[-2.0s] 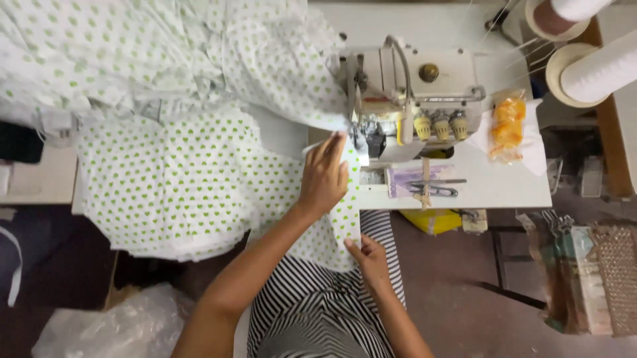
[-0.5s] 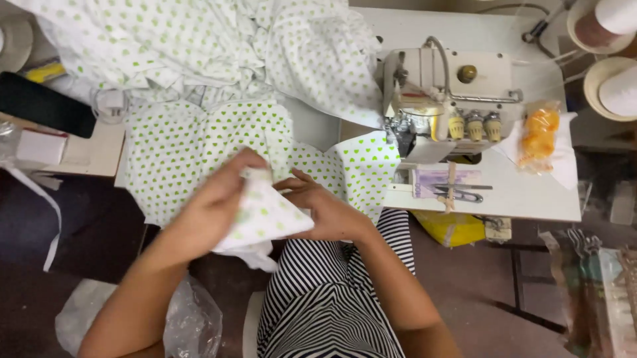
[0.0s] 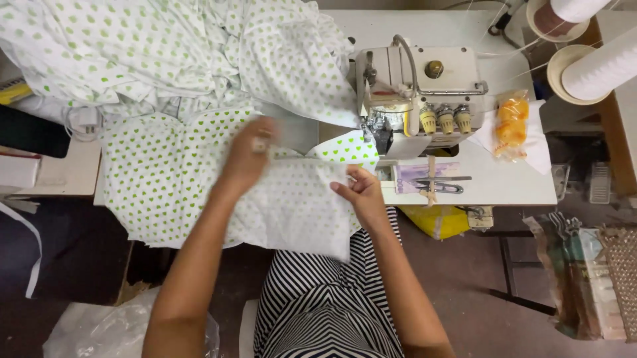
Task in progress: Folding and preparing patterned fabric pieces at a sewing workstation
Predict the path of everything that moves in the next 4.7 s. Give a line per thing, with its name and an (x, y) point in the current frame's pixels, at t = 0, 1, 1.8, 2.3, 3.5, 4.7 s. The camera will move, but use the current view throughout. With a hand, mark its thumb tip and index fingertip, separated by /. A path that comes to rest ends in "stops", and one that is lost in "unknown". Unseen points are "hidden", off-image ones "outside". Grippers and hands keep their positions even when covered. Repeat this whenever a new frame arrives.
green-dotted white fabric piece: (343, 151) (343, 151) (336, 194) (348, 197) (329, 160) (321, 131)
green-dotted white fabric piece: (291, 204) (292, 201) (328, 197) (333, 211) (306, 180) (294, 146)
left hand: (264, 153)/(273, 127) (307, 158)/(306, 158) (347, 154)/(345, 157) (279, 170)/(279, 162) (374, 154)/(374, 137) (363, 138)/(357, 111)
right hand: (338, 187)/(343, 174) (321, 226)/(319, 218) (348, 222)/(354, 224) (409, 229)/(404, 228) (378, 179)/(379, 177) (368, 185)/(365, 190)

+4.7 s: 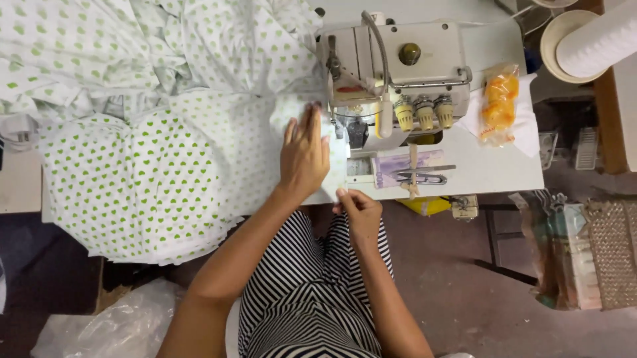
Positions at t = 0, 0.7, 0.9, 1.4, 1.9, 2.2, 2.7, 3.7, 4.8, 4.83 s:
green-dotted white fabric piece: (264, 149) (280, 128) (278, 143) (249, 58) hidden hidden hidden hidden hidden hidden
green-dotted white fabric piece: (254, 149) (281, 127) (281, 142) (255, 57) (257, 62) stops
green-dotted white fabric piece: hidden hidden hidden hidden (174, 187) (129, 189) (202, 208) (260, 198) stops
left hand: (328, 138)/(318, 107) (249, 88)/(217, 76) (259, 133)/(256, 126) (203, 73)/(198, 54) (206, 134)/(195, 138) (81, 161)/(82, 159) (306, 154)/(310, 152) (187, 117)/(184, 107) (171, 116)/(181, 116) (167, 120)/(177, 118)
right hand: (338, 189)/(336, 193) (360, 171)/(357, 193) (365, 196)/(362, 218) (337, 218)/(340, 241) (214, 187)/(216, 169) (148, 218)/(154, 216) (288, 219)/(287, 214) (329, 254)/(327, 249) (316, 261)/(313, 254) (317, 260)/(315, 253)

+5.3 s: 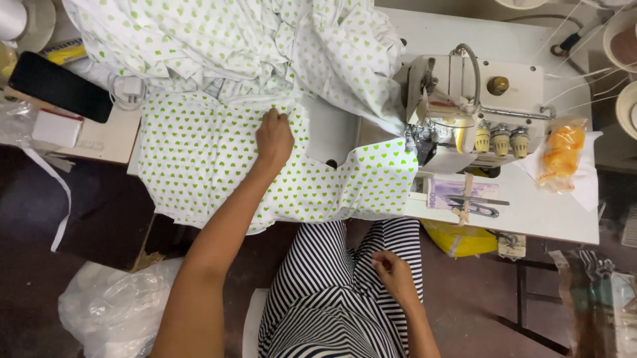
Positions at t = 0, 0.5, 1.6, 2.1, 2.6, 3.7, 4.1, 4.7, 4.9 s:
green-dotted white fabric piece: (326, 189) (326, 189) (326, 189) (326, 189) (347, 202) (375, 220) (353, 214) (352, 199) (359, 185)
green-dotted white fabric piece: (254, 149) (173, 172) (320, 216) (356, 221) (350, 213) (373, 231) (353, 214) (352, 199) (361, 184)
left hand: (278, 129)/(284, 126) (128, 148)/(116, 134) (401, 199)/(399, 181) (406, 156)/(402, 149) (402, 162)/(395, 158) (318, 195)/(325, 195) (399, 124)/(407, 127) (419, 166)/(420, 148) (394, 130)/(395, 117)
right hand: (373, 260)/(371, 255) (370, 264)/(368, 257) (388, 200)/(398, 184) (389, 246)/(389, 238) (391, 207)/(396, 208) (446, 274)/(449, 273) (417, 237)/(427, 229) (426, 194)/(423, 194) (400, 195)/(399, 198)

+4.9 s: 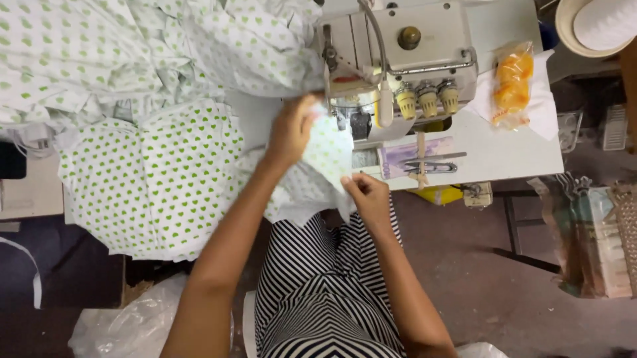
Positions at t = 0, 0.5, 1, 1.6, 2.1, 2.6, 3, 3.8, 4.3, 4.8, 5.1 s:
green-dotted white fabric piece: (304, 174) (251, 156) (254, 126) (275, 121) (264, 44) hidden hidden hidden hidden hidden hidden
green-dotted white fabric piece: (304, 174) (255, 150) (259, 125) (281, 119) (270, 46) (238, 50) stops
green-dotted white fabric piece: hidden hidden hidden hidden hidden hidden (189, 177) (167, 181) (215, 224) (264, 208) (266, 192)
left hand: (316, 111)/(314, 95) (289, 159)/(280, 129) (317, 102)/(304, 72) (256, 107)/(248, 101) outside (208, 109)/(197, 100) (201, 134)/(203, 135) (117, 159)/(116, 158) (304, 149)/(304, 146) (331, 153)/(316, 119) (212, 139)/(195, 124)
right hand: (344, 177)/(344, 180) (340, 184)/(342, 188) (340, 154)/(341, 167) (371, 182)/(357, 189) unknown

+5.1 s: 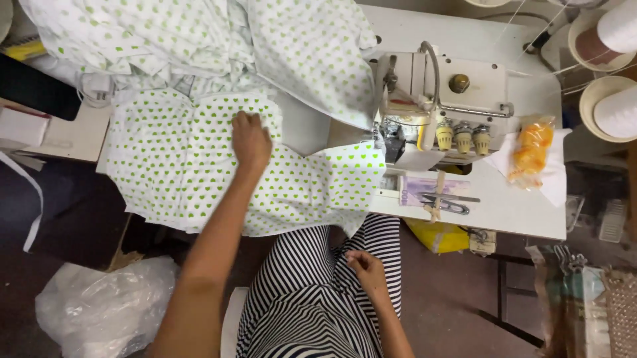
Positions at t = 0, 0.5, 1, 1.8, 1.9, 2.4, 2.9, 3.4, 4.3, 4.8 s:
green-dotted white fabric piece: (304, 189) (304, 189) (304, 189) (304, 189) (304, 189) (314, 195) (321, 222) (342, 198) (306, 186) (315, 191)
green-dotted white fabric piece: (234, 144) (175, 161) (275, 242) (320, 208) (322, 213) (336, 223) (331, 231) (335, 236) (307, 185) (320, 188)
left hand: (268, 129)/(258, 112) (139, 128)/(143, 125) (261, 210)/(270, 210) (356, 182)/(356, 180) (348, 178)/(350, 177) (377, 154)/(368, 148) (299, 196)/(298, 196) (273, 178)/(272, 172) (361, 132)/(360, 133) (386, 162)/(389, 148)
right hand: (349, 257)/(345, 256) (310, 257)/(306, 251) (292, 249)/(295, 214) (344, 209)/(351, 195) (332, 230)/(335, 224) (371, 209)/(378, 209) (377, 256)/(367, 250) (408, 255)/(410, 252) (378, 215)/(392, 205) (391, 191)/(392, 188)

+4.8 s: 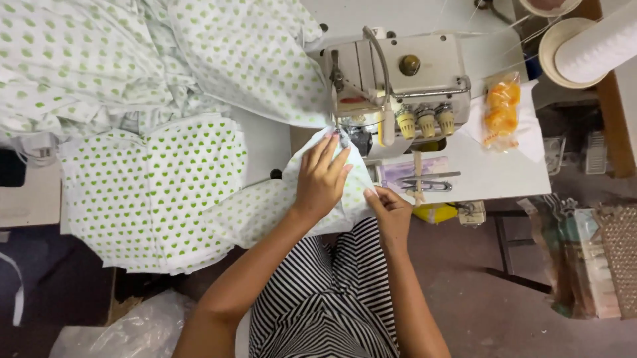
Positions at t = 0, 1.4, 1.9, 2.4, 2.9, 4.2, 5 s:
green-dotted white fabric piece: (289, 204) (260, 135) (275, 147) (256, 60) (235, 67) hidden hidden
green-dotted white fabric piece: (289, 204) (260, 136) (281, 144) (263, 63) (247, 66) (247, 76) (247, 76)
green-dotted white fabric piece: hidden hidden hidden hidden hidden (245, 206) (267, 207)
left hand: (350, 163)/(349, 147) (322, 108)/(307, 82) (265, 131)/(255, 121) (235, 14)/outside (193, 35)/(156, 17) (318, 165)/(323, 153) (210, 146)/(210, 145)
right hand: (363, 189)/(365, 185) (346, 160)/(348, 179) (359, 162)/(353, 184) (341, 175)/(342, 192) (340, 178)/(341, 197) (321, 232)/(317, 231) (329, 283)/(338, 295)

